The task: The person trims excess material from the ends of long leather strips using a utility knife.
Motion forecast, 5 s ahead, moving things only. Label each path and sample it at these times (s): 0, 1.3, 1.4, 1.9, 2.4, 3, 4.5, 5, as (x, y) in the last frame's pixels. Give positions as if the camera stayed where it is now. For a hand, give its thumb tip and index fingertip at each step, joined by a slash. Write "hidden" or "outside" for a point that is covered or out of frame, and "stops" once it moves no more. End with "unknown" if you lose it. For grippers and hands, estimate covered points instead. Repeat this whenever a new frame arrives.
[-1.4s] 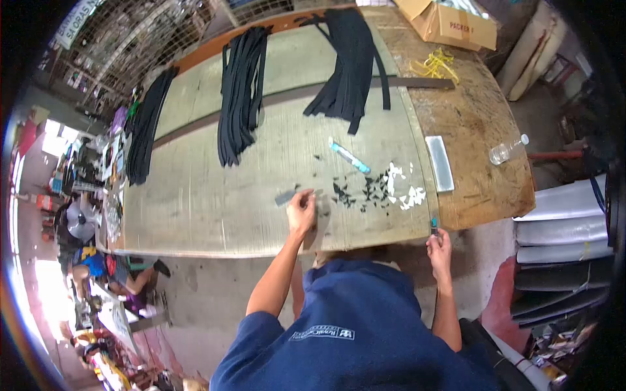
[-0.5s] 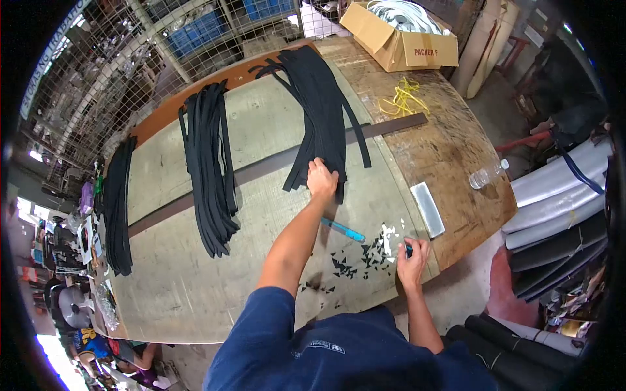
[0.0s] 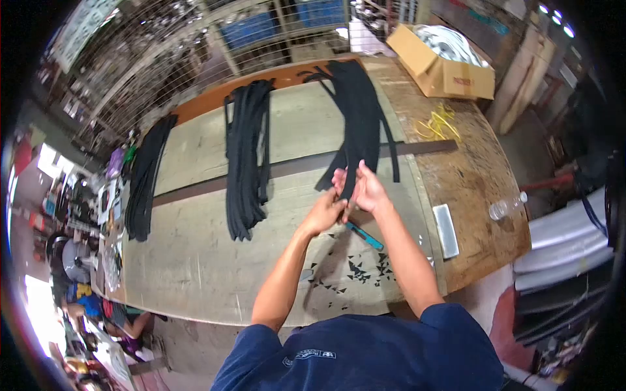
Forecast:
pair of long black strips: (352, 152) (246, 307) (249, 308) (251, 311) (254, 311) (238, 312) (246, 310) (247, 310)
pile of black triangular scraps: (364, 272) (364, 272) (364, 272) (364, 272) (364, 272) (364, 272) (392, 260) (388, 265)
left hand: (346, 201)/(348, 199) (157, 287)/(151, 277) (178, 278)/(171, 268) (316, 310)/(320, 297) (316, 313)/(322, 299) (290, 306)/(296, 293) (296, 307)/(306, 295) (302, 305)/(312, 295)
right hand: (362, 160)/(345, 168) (328, 297)/(327, 299) (325, 295)/(329, 300) (333, 302)/(336, 296) (341, 298)/(341, 295) (318, 296)/(313, 291) (352, 244)/(348, 241) (368, 239)/(368, 235)

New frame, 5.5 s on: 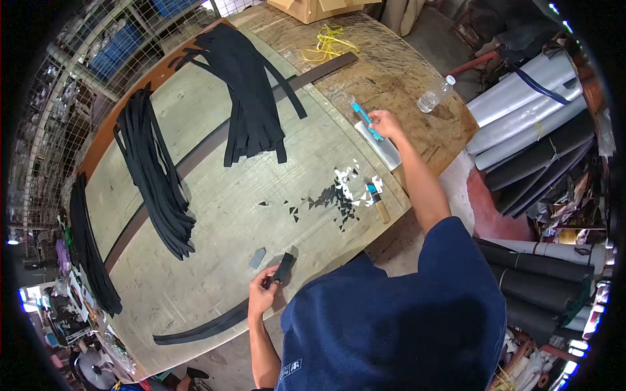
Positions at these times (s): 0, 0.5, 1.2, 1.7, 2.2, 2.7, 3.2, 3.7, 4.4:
pair of long black strips: (231, 318) (235, 313) (234, 316) (242, 310) (247, 307) (255, 304) stops
teal utility knife: (367, 119) (378, 114) (380, 119) stops
pile of black triangular scraps: (335, 200) (335, 200) (345, 191) (332, 198) stops
left hand: (275, 284)/(277, 268) (279, 280)/(281, 265) (282, 279)/(283, 265) (297, 274)/(297, 263) (301, 269)/(300, 256) (302, 275)/(306, 258) stops
right hand: (369, 126)/(367, 117) (380, 116)/(382, 110) (315, 208)/(311, 202) (313, 248)/(307, 245) (317, 254)/(311, 243) (325, 255)/(322, 247) (326, 254)/(326, 251) (326, 254)/(320, 245) (325, 253)/(318, 246)

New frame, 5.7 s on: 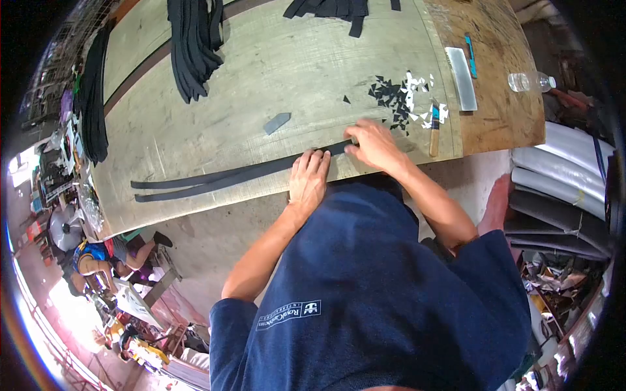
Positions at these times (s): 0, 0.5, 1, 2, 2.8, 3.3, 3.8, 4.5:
pair of long black strips: (245, 173) (246, 174) (249, 173) (262, 169) (257, 171) stops
small gray pointed template: (277, 123) (297, 114) (334, 151) (339, 151) stops
right hand: (349, 150)/(347, 135) (310, 120)/(303, 107) (348, 157)/(344, 144) (357, 152)/(355, 142) stops

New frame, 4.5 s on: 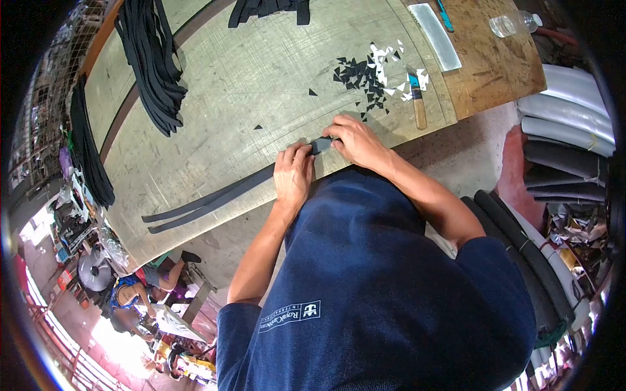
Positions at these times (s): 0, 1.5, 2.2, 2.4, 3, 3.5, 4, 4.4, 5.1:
wooden-handled knife with blue band: (418, 100) (418, 100) (418, 100) (418, 100) (422, 88) (348, 132) (340, 141) (339, 143) (335, 143)
left hand: (311, 158)/(308, 147) (310, 159)/(309, 147) (322, 165)/(316, 144) (322, 166)/(317, 142) (323, 168)/(319, 142) stops
right hand: (335, 142)/(327, 134) (333, 143)/(327, 135) (325, 139)/(326, 132) (326, 141)/(326, 132) (417, 99)/(427, 89) (358, 147)/(339, 131) (352, 151)/(333, 136) (348, 153)/(332, 138) (341, 153)/(330, 135)

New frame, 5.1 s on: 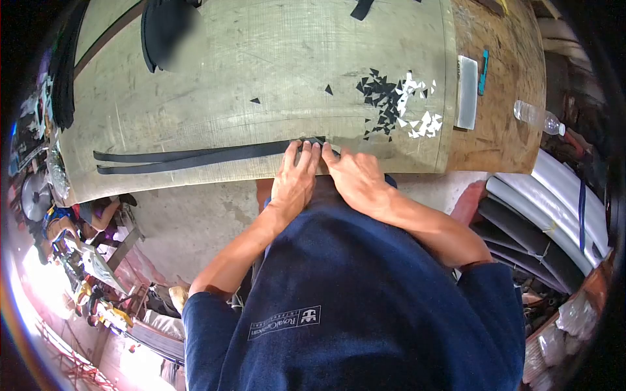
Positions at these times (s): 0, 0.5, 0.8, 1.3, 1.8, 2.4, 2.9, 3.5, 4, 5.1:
pair of long black strips: (213, 155) (214, 156) (215, 158) (212, 160) (210, 158) (215, 159) (214, 161) (189, 180) (193, 176) (194, 172)
wooden-handled knife with blue band: (334, 153) (336, 153) (341, 152) (340, 151) (330, 153) (339, 148) (349, 152) (327, 161) stops
left hand: (309, 174)/(316, 145) (310, 176)/(316, 145) (309, 173)/(316, 144) (308, 172)/(316, 145) (309, 173)/(316, 145) (309, 173)/(317, 145) (303, 165)/(319, 144) (296, 155)/(322, 148) stops
right hand: (336, 166)/(331, 143) (342, 168)/(332, 145) (348, 170)/(334, 149) (351, 169)/(335, 146) (330, 168)/(326, 147) (340, 164)/(337, 144) (356, 173)/(356, 152) (316, 189)/(334, 170) (312, 185)/(330, 170) (315, 183)/(331, 167)

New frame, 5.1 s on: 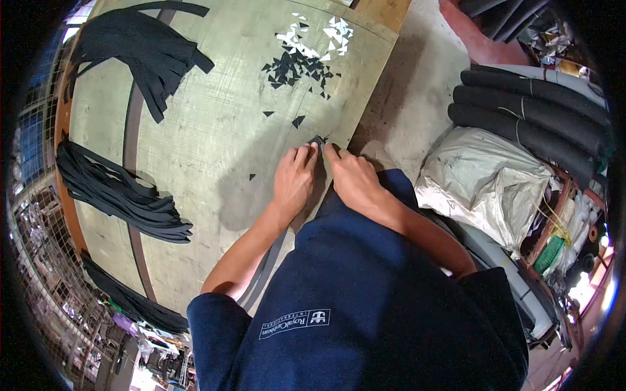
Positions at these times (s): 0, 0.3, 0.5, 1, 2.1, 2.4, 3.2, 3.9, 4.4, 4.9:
pair of long black strips: (271, 256) (275, 258) (277, 261) (273, 260) (264, 291) (257, 323) outside (64, 256) (114, 205) (107, 209)
wooden-handled knife with blue band: (330, 146) (341, 131) (339, 123) (309, 88) (313, 83) (313, 83) (313, 83) (313, 83) (313, 83) hidden
small gray pointed template: (316, 143) (314, 142) (312, 142) (273, 140) (268, 148) stops
left hand: (310, 167)/(315, 142) (308, 168)/(314, 144) (309, 166)/(313, 144) (284, 157)/(266, 143) (282, 258)/(279, 234) (278, 308)/(285, 298) (264, 364)/(271, 354) (96, 275)/(95, 262) (153, 225)/(147, 226) (140, 226)/(136, 221)
right hand: (338, 166)/(334, 144) (351, 143)/(343, 129) (351, 135)/(343, 119) (327, 92)/(309, 82) (326, 230)/(330, 227) (239, 314)/(259, 310) unknown

